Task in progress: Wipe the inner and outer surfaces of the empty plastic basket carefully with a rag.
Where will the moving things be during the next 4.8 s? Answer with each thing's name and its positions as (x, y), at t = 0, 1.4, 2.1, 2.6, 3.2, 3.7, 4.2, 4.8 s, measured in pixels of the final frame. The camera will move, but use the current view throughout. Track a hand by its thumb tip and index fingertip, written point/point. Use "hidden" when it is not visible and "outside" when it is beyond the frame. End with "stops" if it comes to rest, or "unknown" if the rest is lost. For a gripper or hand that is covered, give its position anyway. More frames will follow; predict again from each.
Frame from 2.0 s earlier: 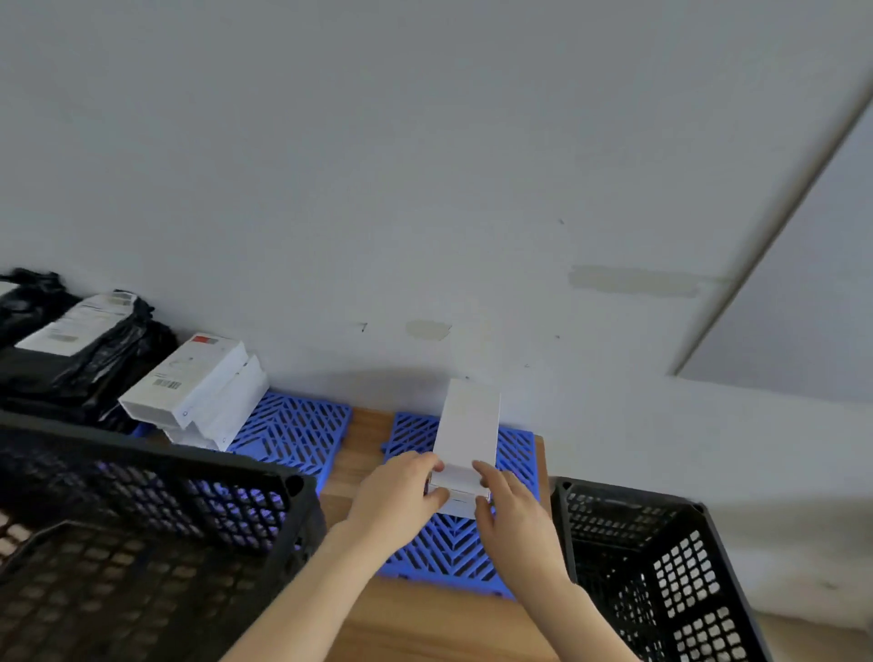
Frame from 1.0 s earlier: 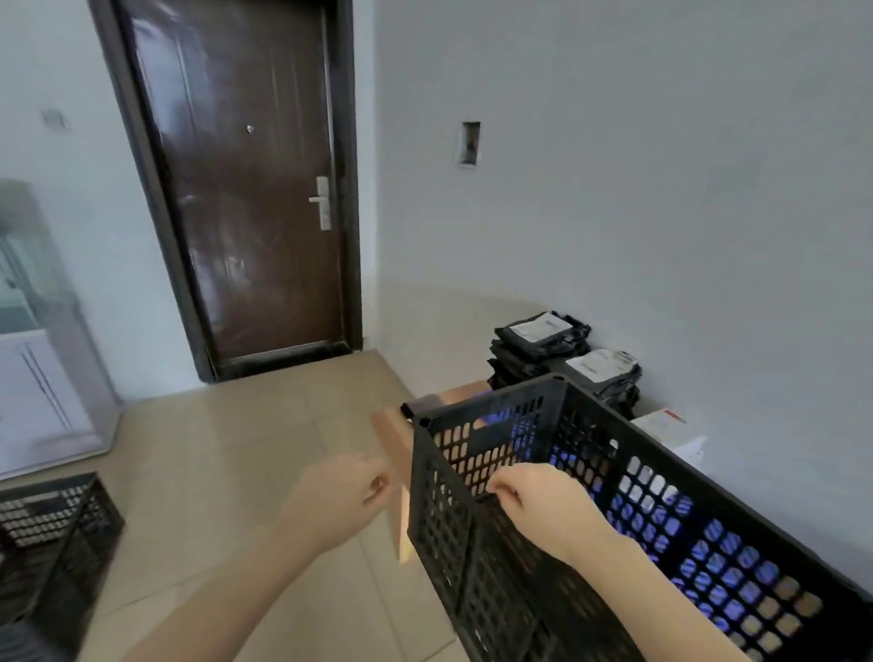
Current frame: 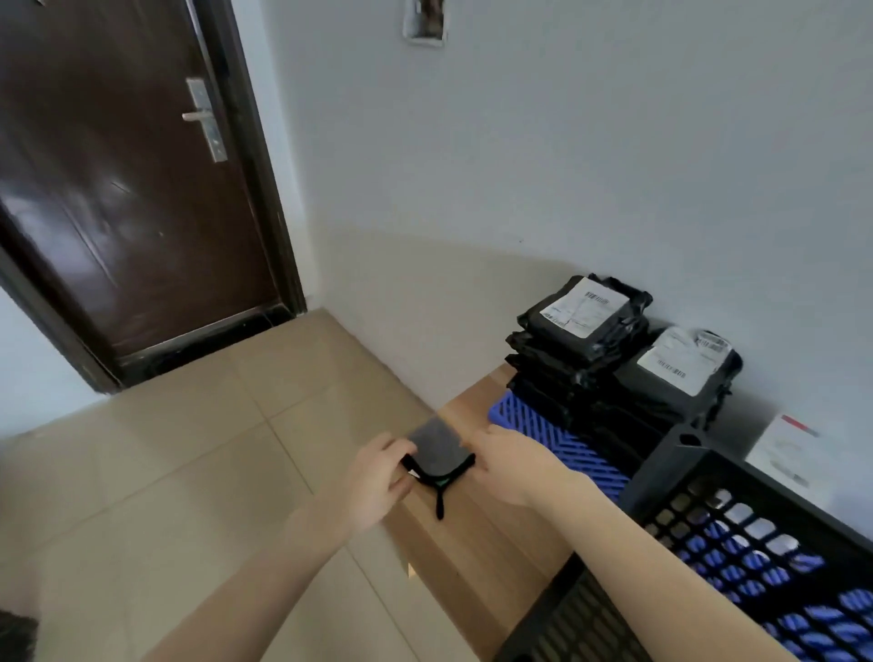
gray rag with black and green trim: (436, 452) (425, 436) (443, 443) (562, 585) outside outside outside outside
left hand: (414, 471)/(420, 443) (407, 458)/(426, 439) (420, 445)/(430, 431) (519, 530)/(536, 521) outside outside/(530, 619) outside/(563, 661) outside/(551, 661)
right hand: (470, 463)/(461, 436) (442, 466)/(447, 438) (479, 437)/(483, 418) (650, 557)/(658, 537) outside outside outside outside

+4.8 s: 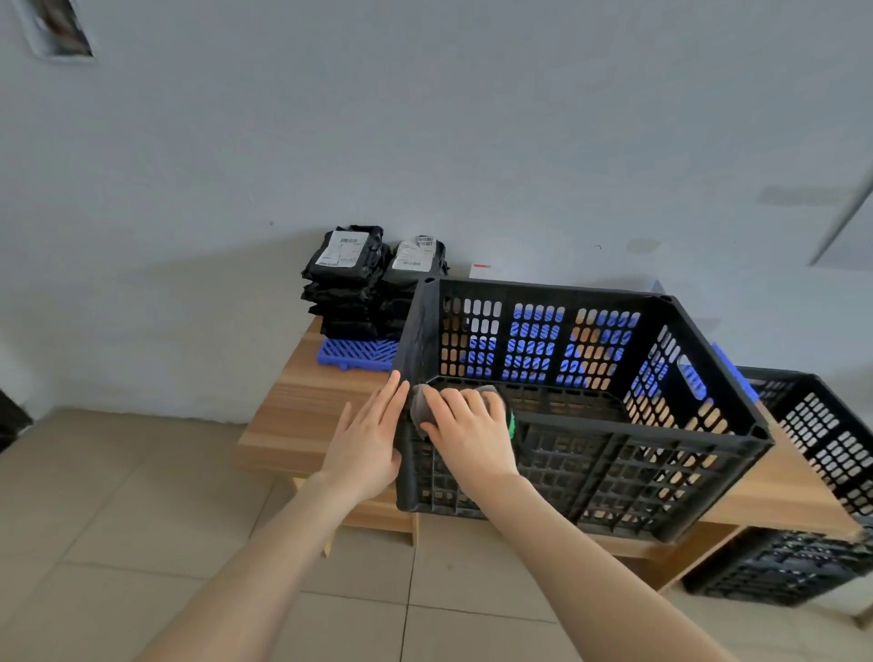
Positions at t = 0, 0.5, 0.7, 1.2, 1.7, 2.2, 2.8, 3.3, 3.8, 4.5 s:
gray rag with black and green trim: (457, 407) (577, 418) (669, 429) (569, 419) (462, 408) (687, 430) (514, 415) (534, 418) (703, 433) (452, 408)
right hand: (427, 424)/(433, 391) (567, 433)/(566, 400) (660, 444)/(656, 408) (549, 432)/(549, 403) (446, 420)/(447, 393) (677, 453)/(675, 413) (491, 423)/(493, 403) (518, 426)/(518, 402) (685, 438)/(685, 415) (420, 413)/(428, 395)

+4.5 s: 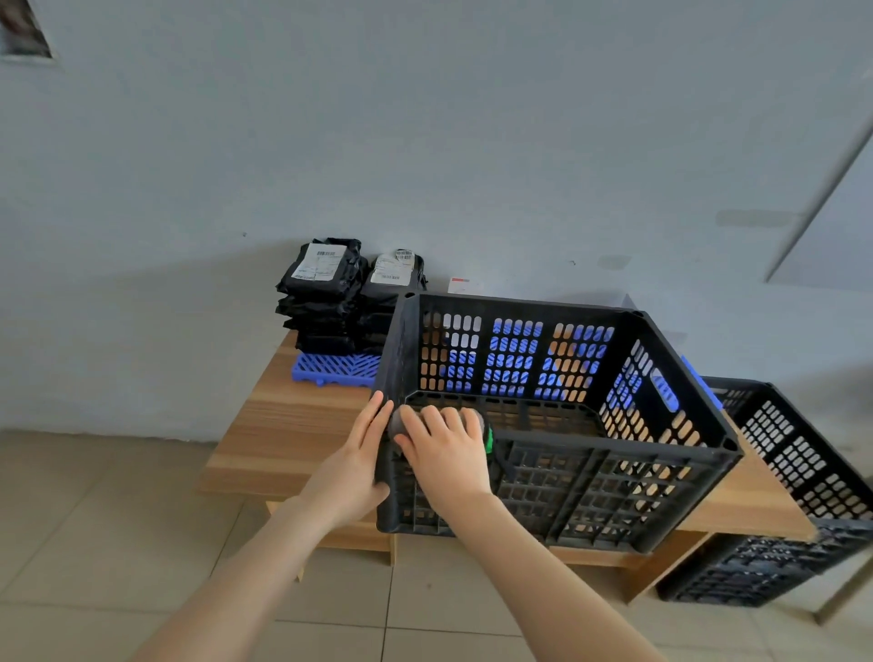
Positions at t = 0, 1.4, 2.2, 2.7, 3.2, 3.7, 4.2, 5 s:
gray rag with black and green trim: (436, 427) (781, 419) (668, 351) (649, 329) (696, 401) (647, 321) (705, 408) (676, 366)
left hand: (393, 479)/(385, 397) (594, 398)/(592, 358) (588, 343)/(592, 307) (584, 348)/(589, 307) (580, 350)/(588, 306) (580, 346)/(589, 305) stops
right hand: (404, 433)/(411, 414) (790, 413)/(773, 403) (661, 345)/(678, 329) (644, 334)/(661, 309) (685, 397)/(705, 390) (635, 323)/(654, 314) (693, 410)/(710, 393) (665, 371)/(684, 356)

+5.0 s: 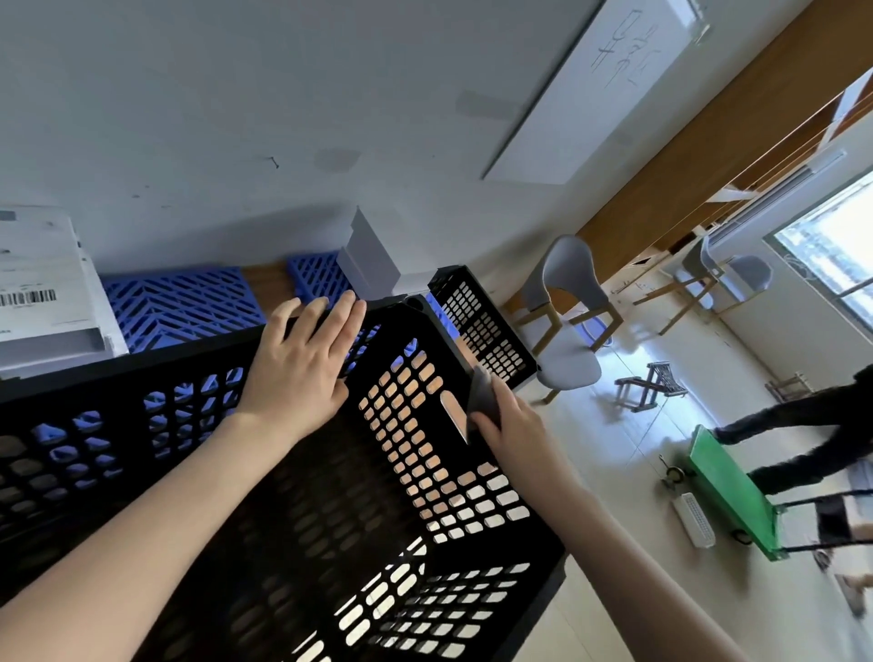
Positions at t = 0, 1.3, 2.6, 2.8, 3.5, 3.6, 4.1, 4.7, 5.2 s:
gray rag with black and green trim: (482, 399) (530, 468) (332, 313) (251, 330) outside outside (342, 311) (36, 375) outside
left hand: (332, 378)/(343, 302) (326, 400)/(347, 308) outside outside outside outside outside outside outside
right hand: (473, 413)/(485, 375) (524, 480)/(528, 451) (319, 335)/(296, 290) (242, 358)/(221, 311) outside outside (342, 331)/(318, 278) (30, 412)/outside outside

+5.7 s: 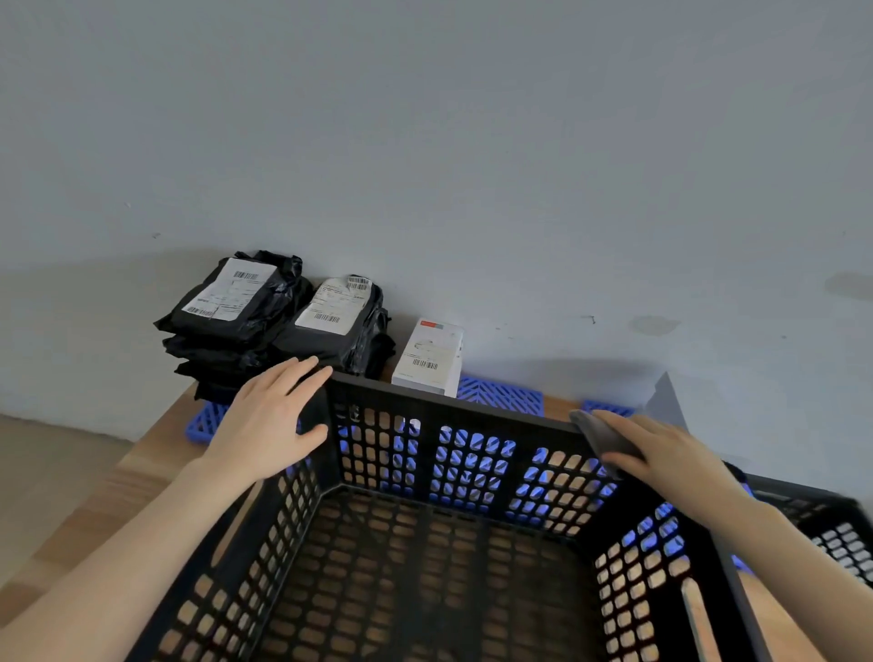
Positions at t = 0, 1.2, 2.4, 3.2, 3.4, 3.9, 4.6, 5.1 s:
gray rag with black and green trim: (610, 437) (610, 392) (509, 414) (383, 385) (329, 372) (507, 413) (557, 397) (245, 425)
left hand: (322, 427)/(325, 367) (330, 415)/(316, 343) (328, 419)/(324, 356) (330, 416)/(316, 348) (328, 416)/(301, 341) (323, 419)/(314, 354) (261, 564)/(230, 469) (193, 653)/(113, 572)
right hand: (600, 451)/(593, 403) (609, 403)/(603, 374) (506, 435)/(501, 378) (376, 400)/(384, 372) (320, 388)/(329, 357) (502, 431)/(498, 383) (556, 416)/(540, 375) (260, 439)/(214, 399)

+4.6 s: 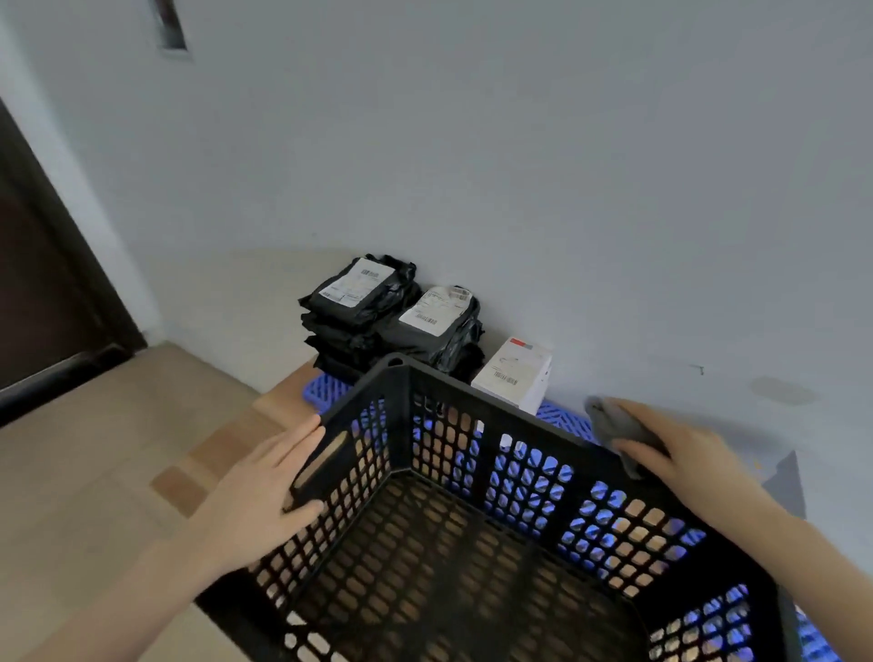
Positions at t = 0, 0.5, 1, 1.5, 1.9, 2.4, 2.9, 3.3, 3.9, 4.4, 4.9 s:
gray rag with black and green trim: (621, 430) (336, 381) (244, 486) (326, 417) (367, 381) (237, 488) (369, 383) (227, 499) (383, 375) (485, 416) (629, 484)
left hand: (326, 495)/(321, 415) (267, 538)/(233, 460) (230, 586)/(150, 512) (240, 570)/(180, 493) (254, 568)/(171, 493) (263, 570)/(159, 496) (260, 576)/(162, 496) (258, 583)/(166, 497) (253, 575)/(210, 490) (287, 541)/(264, 451) (311, 458)/(305, 403)
right hand: (615, 448)/(606, 404) (345, 394)/(320, 356) (228, 518)/(205, 490) (326, 437)/(304, 404) (363, 396)/(346, 365) (248, 535)/(205, 501) (364, 392)/(348, 361) (231, 558)/(174, 512) (384, 392)/(366, 353) (503, 442)/(487, 402) (650, 519)/(629, 476)

